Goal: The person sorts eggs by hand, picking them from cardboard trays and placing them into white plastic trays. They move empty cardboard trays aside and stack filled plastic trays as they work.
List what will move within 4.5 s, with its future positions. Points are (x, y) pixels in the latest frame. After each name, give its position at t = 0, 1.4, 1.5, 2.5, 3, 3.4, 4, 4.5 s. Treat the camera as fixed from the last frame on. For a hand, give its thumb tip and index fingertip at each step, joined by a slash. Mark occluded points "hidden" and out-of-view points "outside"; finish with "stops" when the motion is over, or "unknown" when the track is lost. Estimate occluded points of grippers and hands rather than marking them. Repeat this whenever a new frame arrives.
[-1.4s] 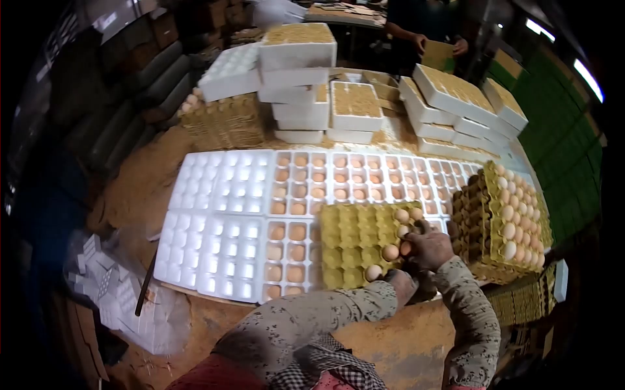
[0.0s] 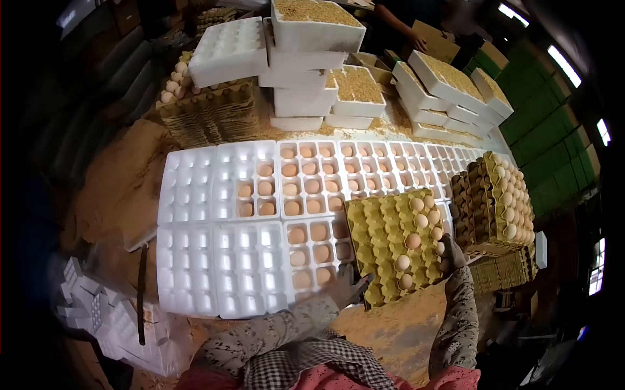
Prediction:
yellow-green cardboard egg tray: (396, 248) (348, 250) stops
brown egg: (413, 241) hidden hidden (196, 256) (245, 238) stops
pale egg: (405, 281) (405, 281) (405, 281) (405, 281) (405, 281) (405, 281) (367, 263) hidden
pale egg: (440, 248) (440, 248) (440, 248) (440, 248) (440, 248) (440, 248) (440, 248) (447, 218)
cream egg: (417, 205) (417, 205) (417, 205) (417, 205) (417, 205) (417, 205) (417, 205) (356, 202)
cream egg: (421, 220) (421, 220) (421, 220) (421, 220) (421, 220) (421, 220) (421, 220) (371, 207)
left hand: (362, 288)/(354, 267) (365, 257)/(363, 240) (367, 255)/(364, 238) (199, 261)/(190, 245) (236, 245)/(235, 224) (228, 210)/(225, 191) (322, 231)/(329, 200) (378, 211)/(369, 195)
right hand: (440, 244)/(438, 241) (417, 254)/(412, 237) (422, 254)/(416, 237) (385, 248)/(390, 243) (331, 236)/(335, 209) (249, 239)/(251, 232) (368, 277)/(368, 252) (424, 234)/(425, 205)

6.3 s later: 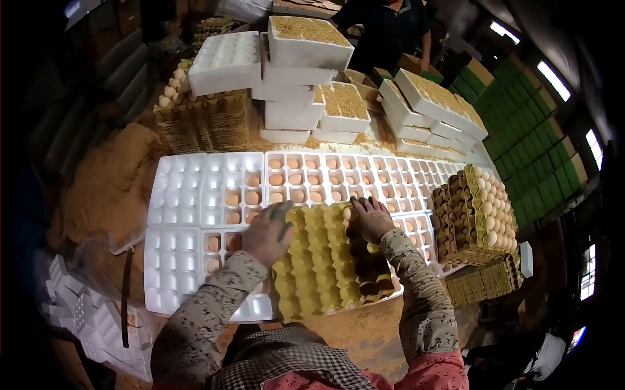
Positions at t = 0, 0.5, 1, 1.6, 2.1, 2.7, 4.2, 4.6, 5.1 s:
cardboard tray full of eggs: (491, 209) (491, 209) (491, 209) (491, 207) (474, 214) (410, 232) (328, 255) stops
white egg: hidden hidden hidden hidden (474, 210) (474, 210) (273, 274) hidden hidden
left hand: (289, 227)/(289, 201) (324, 215)/(327, 188) (229, 257)/(224, 234) (257, 247)/(257, 238) (473, 200)/(467, 189) (417, 310)/(415, 285) (269, 296)/(262, 274) (226, 318)/(220, 301) (203, 301)/(198, 287)
right hand: (358, 219)/(353, 197) (378, 200)/(383, 182) (231, 188)/(229, 170) (497, 212)/(507, 201) (505, 211)/(499, 214) (440, 174)/(431, 165) (308, 260)/(301, 251) (251, 305)/(244, 295) (215, 296)/(214, 282)

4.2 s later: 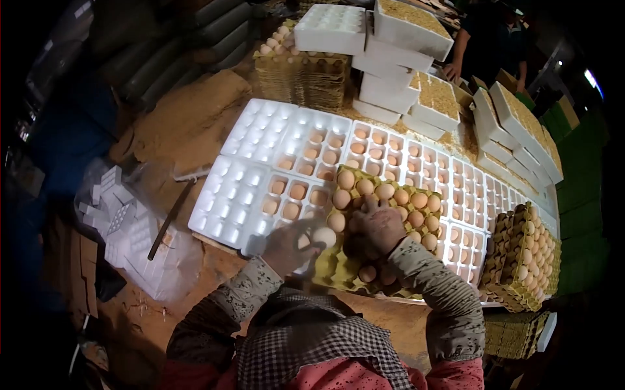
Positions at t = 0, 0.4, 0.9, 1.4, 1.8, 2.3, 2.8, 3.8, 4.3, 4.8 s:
left hand: (313, 247)/(315, 225) (261, 255)/(263, 238) (246, 233)/(248, 219) (328, 200)/(340, 176) (341, 211)/(351, 193) (343, 195)/(351, 173) (298, 138)/(298, 124) (388, 201)/(397, 178) (385, 215)/(390, 199) (381, 189)/(388, 184)
right hand: (363, 228)/(360, 216) (291, 253)/(288, 242) (261, 232)/(265, 218) (339, 232)/(339, 212) (363, 205)/(363, 194) (366, 191)/(367, 177) (322, 118)/(333, 117) (404, 200)/(401, 179) (397, 213)/(400, 205) (412, 238)/(407, 217)

